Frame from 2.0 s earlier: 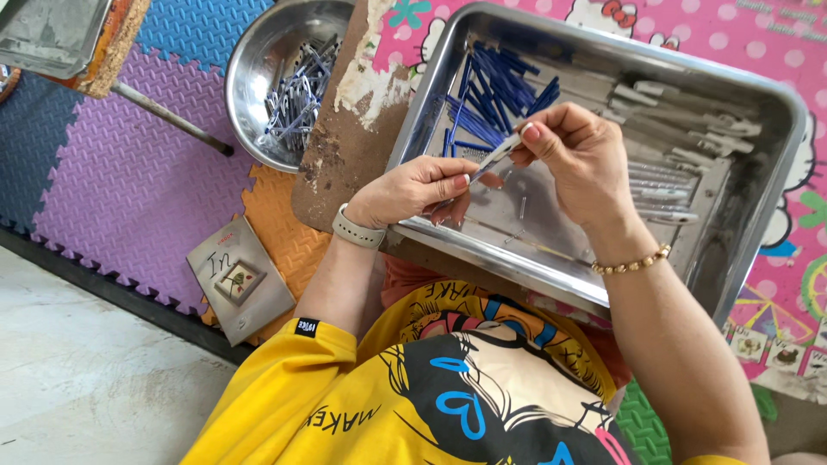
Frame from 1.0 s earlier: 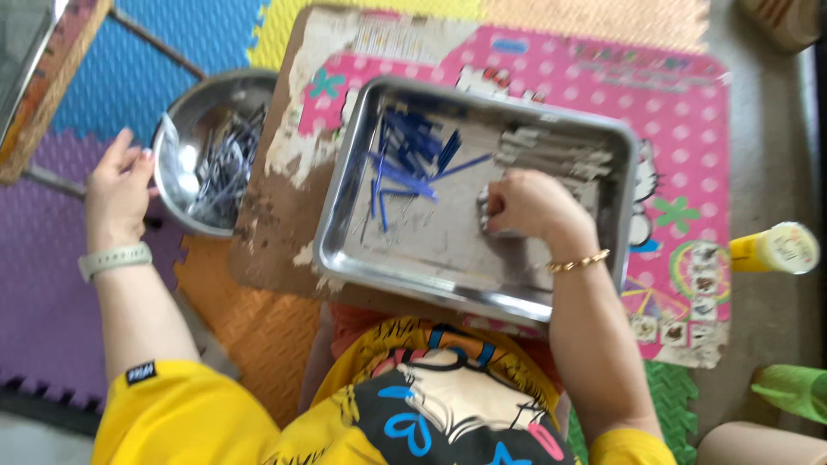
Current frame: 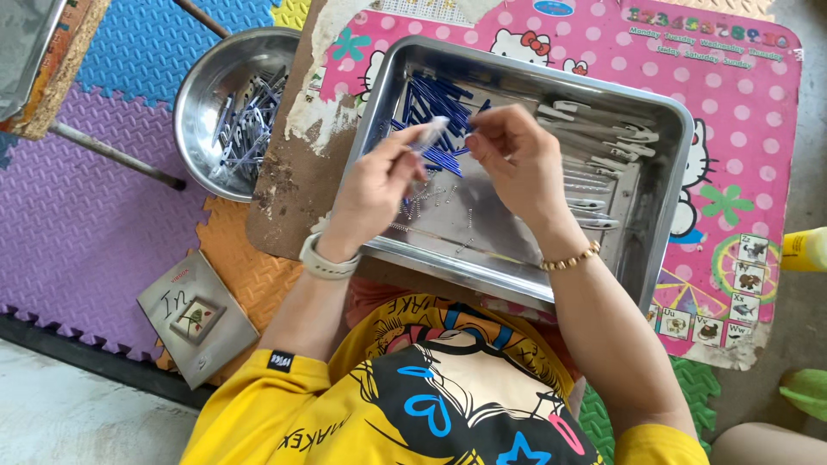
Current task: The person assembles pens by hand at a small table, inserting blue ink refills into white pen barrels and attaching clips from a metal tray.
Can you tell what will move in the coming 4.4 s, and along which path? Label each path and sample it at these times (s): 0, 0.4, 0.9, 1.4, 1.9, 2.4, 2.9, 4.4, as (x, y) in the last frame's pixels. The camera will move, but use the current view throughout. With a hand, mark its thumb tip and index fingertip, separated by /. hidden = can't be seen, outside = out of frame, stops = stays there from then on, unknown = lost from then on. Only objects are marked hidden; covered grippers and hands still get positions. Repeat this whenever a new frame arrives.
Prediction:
white pen barrel: (428, 134) (402, 147) (394, 150) (392, 152) (418, 174) (421, 177) (413, 170) (417, 169)
blue ink refill: (491, 141) (491, 141) (491, 141) (491, 141) (482, 145) (473, 149) (464, 153) (486, 118)
left hand: (417, 153)/(435, 128) (394, 164)/(409, 142) (384, 161)/(405, 139) (383, 162)/(408, 144) (408, 180)/(432, 168) (407, 182)/(432, 174) (398, 170)/(429, 162) (408, 178)/(431, 170)
right hand: (470, 138)/(478, 120) (435, 180)/(436, 167) (484, 157)/(482, 139) (450, 202)/(453, 191) (453, 148)/(450, 137) (439, 153)/(447, 148) (474, 135)/(467, 126) (457, 150)/(464, 139)

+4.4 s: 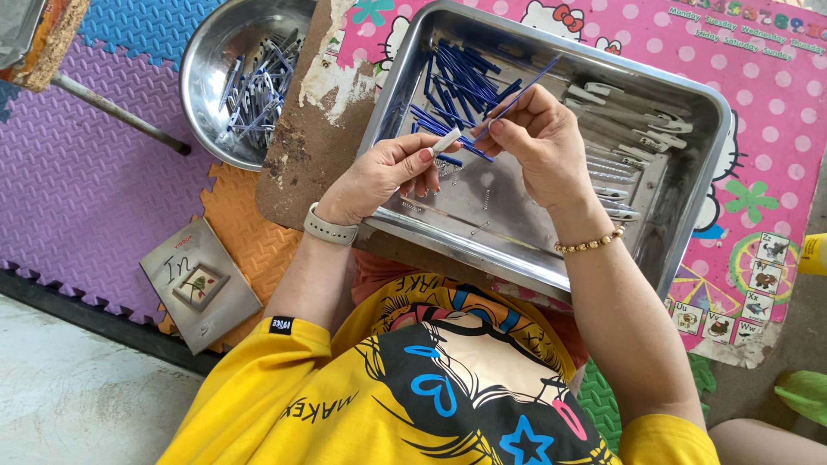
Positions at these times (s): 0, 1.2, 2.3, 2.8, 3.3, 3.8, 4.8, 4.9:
white pen barrel: (442, 143) (446, 151) (425, 126) (437, 137) (437, 138) (446, 150) stops
blue ink refill: (522, 92) (477, 131) hidden hidden hidden hidden hidden hidden
short blue pen clip piece: (448, 160) hidden hidden (472, 126) (466, 128) (472, 131) (467, 127) (466, 128)
left hand: (432, 152)/(455, 146) (440, 161)/(461, 155) (416, 135)/(439, 124) (426, 146)/(449, 137) (426, 146)/(449, 138) (436, 157)/(456, 147) (431, 165)/(451, 139) (433, 167)/(452, 141)
right hand: (487, 125)/(494, 114) (508, 114)/(486, 88) (455, 175)/(442, 146) (487, 140)/(484, 115) (495, 137)/(483, 116) (490, 127)/(485, 98) (475, 124)/(477, 128) (476, 124)/(477, 130)

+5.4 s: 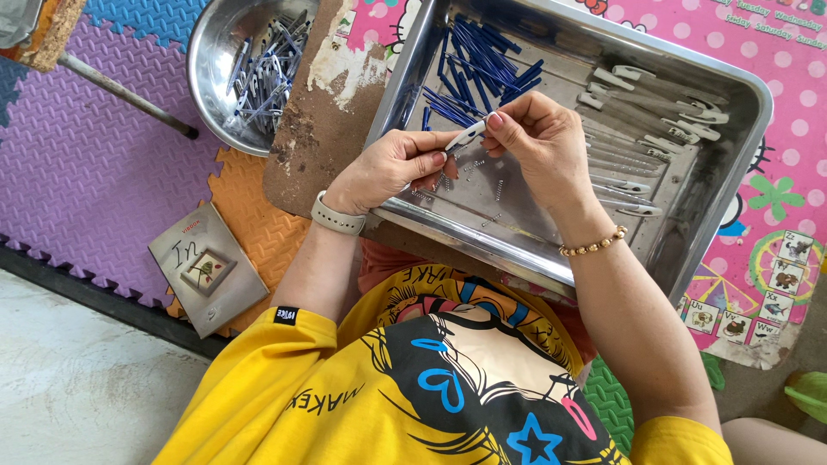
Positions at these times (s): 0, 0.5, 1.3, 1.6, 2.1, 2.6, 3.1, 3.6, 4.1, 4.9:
white pen barrel: (464, 137) (300, 52) hidden hidden hidden hidden hidden hidden hidden hidden
white pen barrel: hidden hidden (587, 99) (517, 94) (462, 117) (463, 121) (472, 129) (466, 133) (467, 129) (456, 115)
short blue pen clip piece: (488, 119) (304, 16) hidden hidden hidden hidden hidden hidden hidden hidden
left hand: (446, 157)/(468, 132) (299, 83)/(312, 52) (447, 111)/(458, 81) (504, 143)/(514, 78) (435, 132)/(458, 112) (436, 134)/(461, 120) (444, 141)/(468, 128) (443, 142)/(467, 128) (442, 140)/(464, 126) (436, 130)/(456, 110)
right hand: (489, 115)/(491, 120) (579, 143)/(578, 137) (580, 108)/(597, 97) (515, 102)/(539, 78) (506, 151)/(514, 138) (487, 174)/(500, 162) (504, 114)/(509, 100) (497, 116)/(510, 105) (503, 117)/(504, 102) (565, 91)/(578, 80)

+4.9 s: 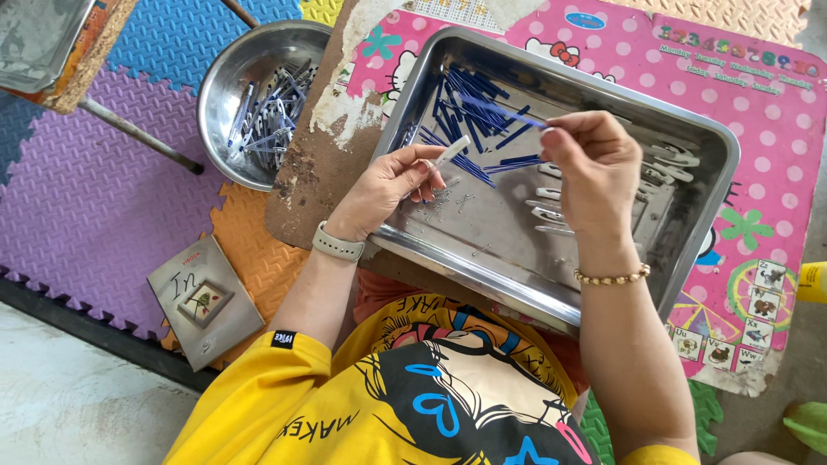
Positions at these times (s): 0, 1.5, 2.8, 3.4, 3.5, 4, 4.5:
white pen barrel: (447, 154) (456, 166) stops
left hand: (428, 167)/(447, 149) (434, 175)/(455, 162) (437, 176)/(456, 160) stops
right hand: (543, 133)/(554, 124) (527, 149)/(524, 142) (507, 135)/(513, 130) (492, 140)/(497, 147) (491, 138)/(496, 148) (488, 139)/(498, 154) (479, 149)/(486, 156)

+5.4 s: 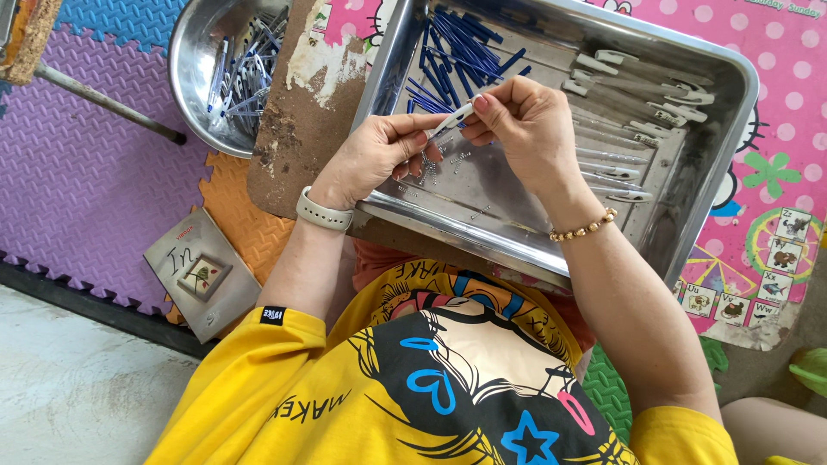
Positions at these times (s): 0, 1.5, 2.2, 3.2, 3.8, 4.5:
white pen barrel: hidden hidden (588, 68) (442, 125) (449, 132) (422, 109)
left hand: (429, 137)/(451, 118) (390, 111)/(396, 89) (428, 131)/(448, 125) (434, 139)/(453, 132) (445, 152)/(450, 123) (420, 130)/(426, 100)
right hand: (472, 99)/(473, 109) (591, 100)/(605, 81) (589, 52)/(590, 54) (475, 133)/(474, 113) (485, 122)/(479, 112) (468, 138)/(457, 115)

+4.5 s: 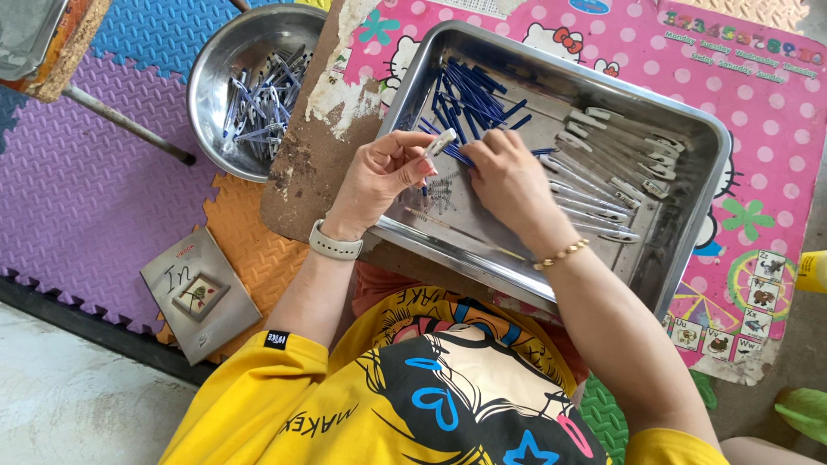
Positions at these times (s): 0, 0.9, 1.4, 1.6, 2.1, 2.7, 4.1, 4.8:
white pen barrel: (437, 146) (451, 160) (450, 158) (443, 155) (422, 138) (426, 138) (450, 153) (461, 144)
blue ink refill: hidden (523, 125) (493, 137) hidden hidden hidden hidden hidden
short blue pen clip piece: hidden hidden hidden hidden hidden (465, 140) (480, 137) (491, 129)
left hand: (435, 165)/(440, 138) (447, 178)/(452, 152) (447, 176)/(453, 149) (444, 173)/(449, 144) (418, 156)/(423, 130) (420, 158)/(426, 134) (449, 172)/(458, 143) (448, 167)/(461, 137)
right hand: (473, 173)/(464, 152) (478, 146)/(489, 137) (488, 135)/(520, 106) (461, 150)/(458, 133) (434, 183)/(425, 178) (469, 149)/(465, 134) (495, 123)/(489, 118) (486, 122)/(479, 122)

